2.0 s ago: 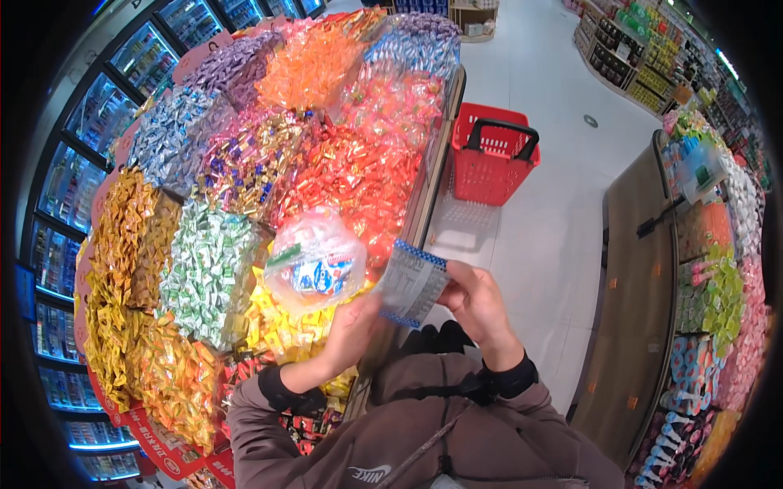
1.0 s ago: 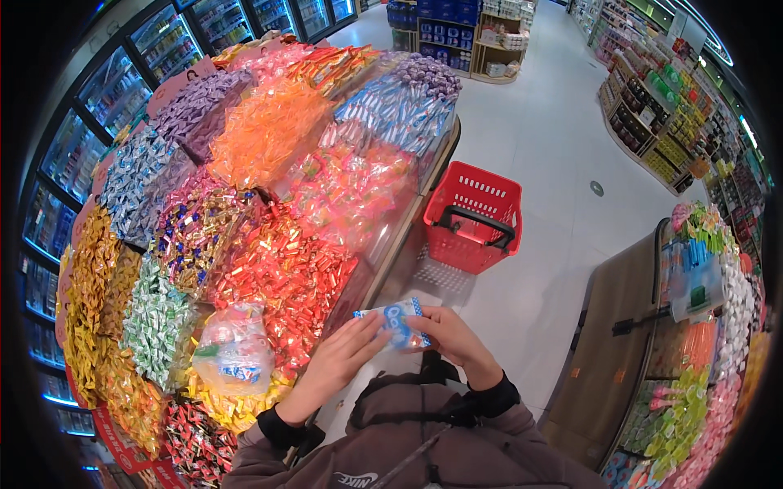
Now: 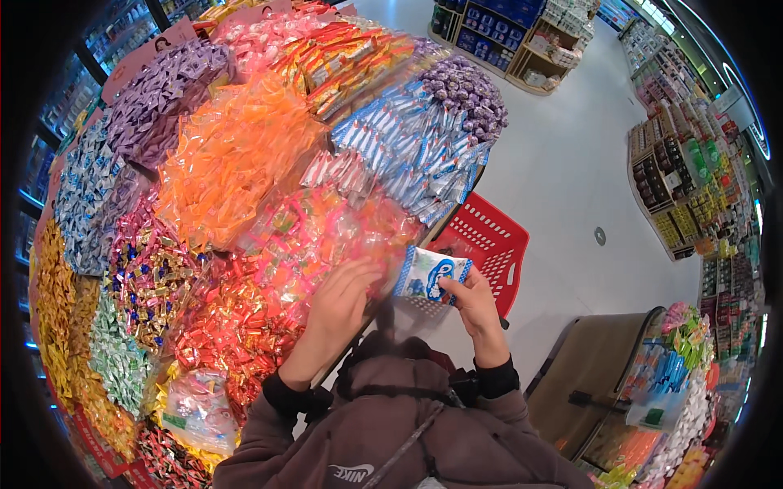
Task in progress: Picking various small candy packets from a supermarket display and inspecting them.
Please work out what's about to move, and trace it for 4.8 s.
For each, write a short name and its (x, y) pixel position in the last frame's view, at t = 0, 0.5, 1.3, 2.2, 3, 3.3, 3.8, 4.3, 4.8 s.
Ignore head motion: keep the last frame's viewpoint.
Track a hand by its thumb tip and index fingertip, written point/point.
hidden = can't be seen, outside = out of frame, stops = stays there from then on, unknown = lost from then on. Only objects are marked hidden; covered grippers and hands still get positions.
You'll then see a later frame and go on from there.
blue and white QQ candy packet: (432, 276) (505, 185) (436, 181) hidden hidden hidden hidden hidden hidden
left hand: (361, 285)/(377, 272) (400, 221)/(402, 212) (407, 202)/(413, 181) (394, 190)/(400, 184) (396, 191)/(397, 188) (398, 190)/(400, 185) (404, 188)/(402, 185) (443, 171)/(444, 154) (433, 174)/(429, 170)
right hand: (440, 276)/(442, 264) (505, 186)/(511, 176) (455, 181)/(442, 166) (412, 187)/(415, 190) (417, 192)/(420, 194) (411, 192)/(412, 194) (495, 139)/(488, 131) (474, 152)/(468, 146) (475, 156)/(470, 151)

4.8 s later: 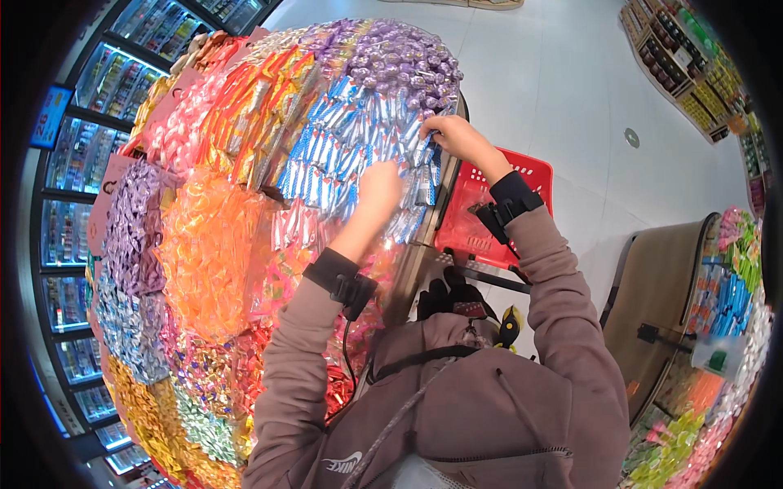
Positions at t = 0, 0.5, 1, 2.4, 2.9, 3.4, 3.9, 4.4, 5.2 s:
blue and white QQ candy packet: (418, 138) (414, 135) (415, 135) (387, 202) (405, 244) (457, 155) (424, 137) (403, 146) (395, 166)
left hand: (397, 174)/(391, 171) (390, 178)/(385, 178) (393, 183)/(389, 180) (370, 225)/(387, 214) (387, 261)/(390, 245) (399, 222)/(395, 207) (392, 179)/(391, 167) (402, 178)/(398, 166) (405, 186)/(402, 171)
right hand: (434, 134)/(425, 131) (432, 137)/(424, 133) (430, 131)/(422, 129) (411, 169)/(409, 177) (415, 244)/(407, 221) (454, 163)/(449, 147) (429, 137)/(420, 126) (412, 144)/(400, 136) (402, 155)/(395, 154)

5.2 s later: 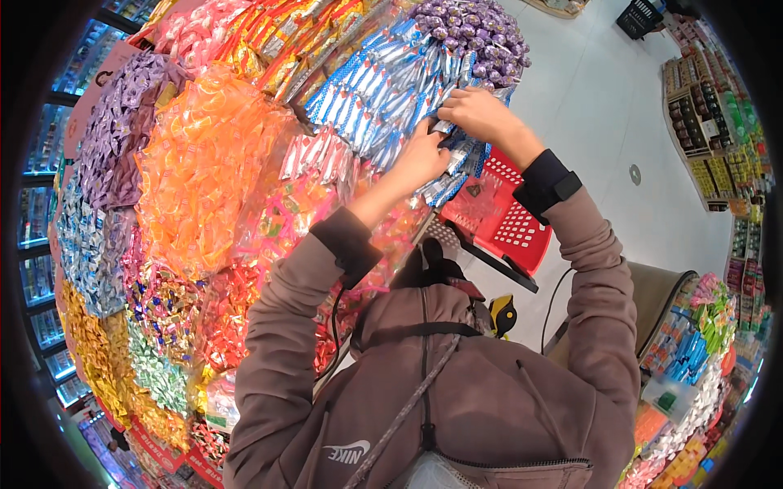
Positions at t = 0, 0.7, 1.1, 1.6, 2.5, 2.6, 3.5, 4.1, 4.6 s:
left hand: (446, 148)/(445, 132) (446, 149)/(450, 136) (444, 150)/(449, 139) (445, 147)/(447, 128) (464, 148)/(457, 135) (469, 157)/(464, 143) (455, 162)/(448, 164) (454, 166)/(449, 165) (454, 160)/(451, 156)
right hand: (454, 116)/(447, 112) (441, 127)/(443, 124) (450, 132)/(444, 127) (444, 101)/(438, 100) (500, 119)/(502, 118) (483, 150)/(487, 152) (460, 160)/(459, 172) (458, 160)/(456, 170) (464, 157)/(465, 169)

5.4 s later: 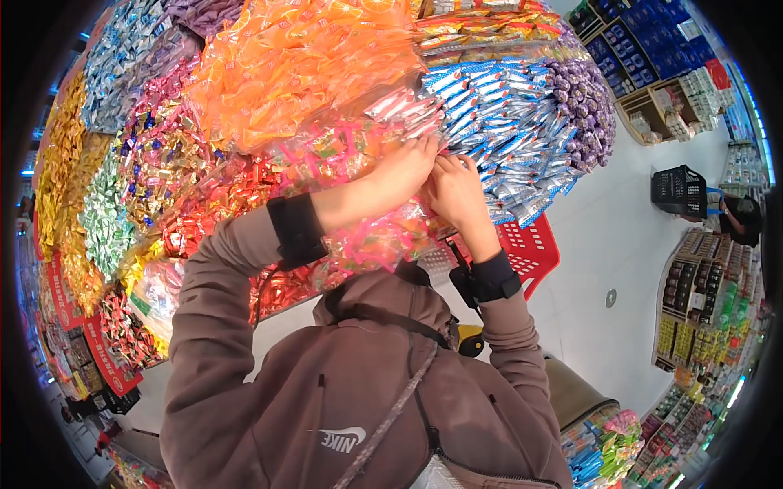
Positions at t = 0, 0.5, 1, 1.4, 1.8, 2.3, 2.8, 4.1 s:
left hand: (422, 166)/(438, 138) (418, 138)/(435, 131) (419, 133)/(425, 124) (421, 135)/(427, 128) (430, 143)/(429, 139) (394, 122)/(391, 115) (404, 132)/(416, 123) (412, 114)/(427, 100)
right hand: (428, 177)/(431, 167) (430, 189)/(435, 180) (422, 180)/(424, 162) (422, 185)/(429, 174) (427, 186)/(425, 160) (446, 166)/(440, 145) (442, 140)/(436, 117) (446, 134)/(438, 123)

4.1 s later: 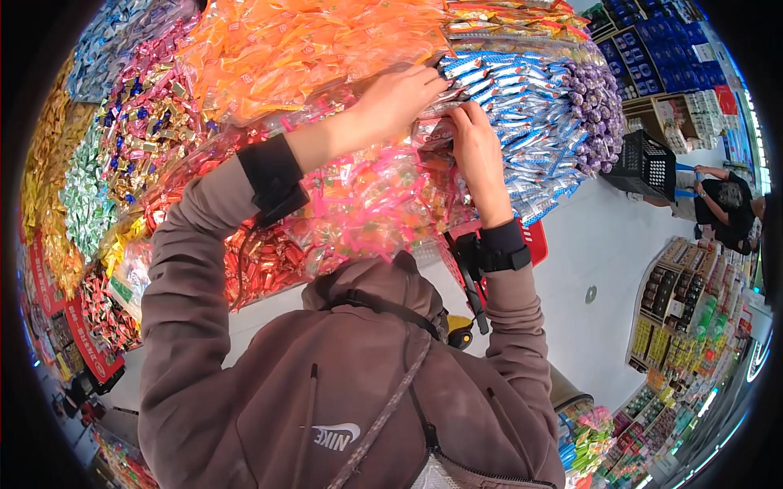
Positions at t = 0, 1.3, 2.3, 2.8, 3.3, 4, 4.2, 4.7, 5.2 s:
left hand: (428, 98)/(446, 85) (426, 103)/(432, 94) (389, 107)/(396, 77) (405, 98)/(418, 82) (418, 91)/(433, 83) (430, 92)/(424, 84) (436, 99)/(429, 84) (450, 132)/(460, 97) (455, 161)/(483, 118)
right hand: (459, 122)/(452, 110) (454, 125)/(444, 109) (453, 133)/(440, 110) (452, 137)/(441, 112) (453, 135)/(440, 110) (478, 165)/(482, 133) (478, 175)/(484, 152) (470, 205)/(480, 187) (463, 247)/(476, 233)

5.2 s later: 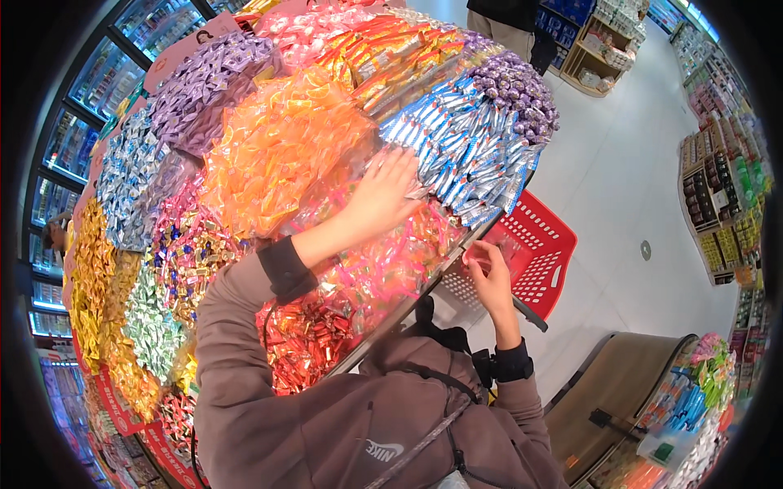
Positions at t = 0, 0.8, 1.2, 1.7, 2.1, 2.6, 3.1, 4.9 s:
clear plastic bag of candy packets: (210, 368) (210, 368) (210, 368) (223, 396) (224, 388) (222, 380) (232, 380) (200, 408)
left hand: (417, 195)/(415, 154) (248, 345)/(235, 331) (179, 378)/(171, 369) (210, 414)/(204, 413) (224, 405)/(222, 396) (209, 376)/(201, 367) (224, 377)/(228, 374) (221, 429)/(226, 425)
right hand: (471, 259)/(475, 242) (437, 370)/(436, 357) (392, 384)/(389, 374) (329, 397)/(327, 389) (245, 429)/(239, 420) (239, 397)/(233, 380) (241, 397)/(228, 385) (240, 449)/(243, 441)

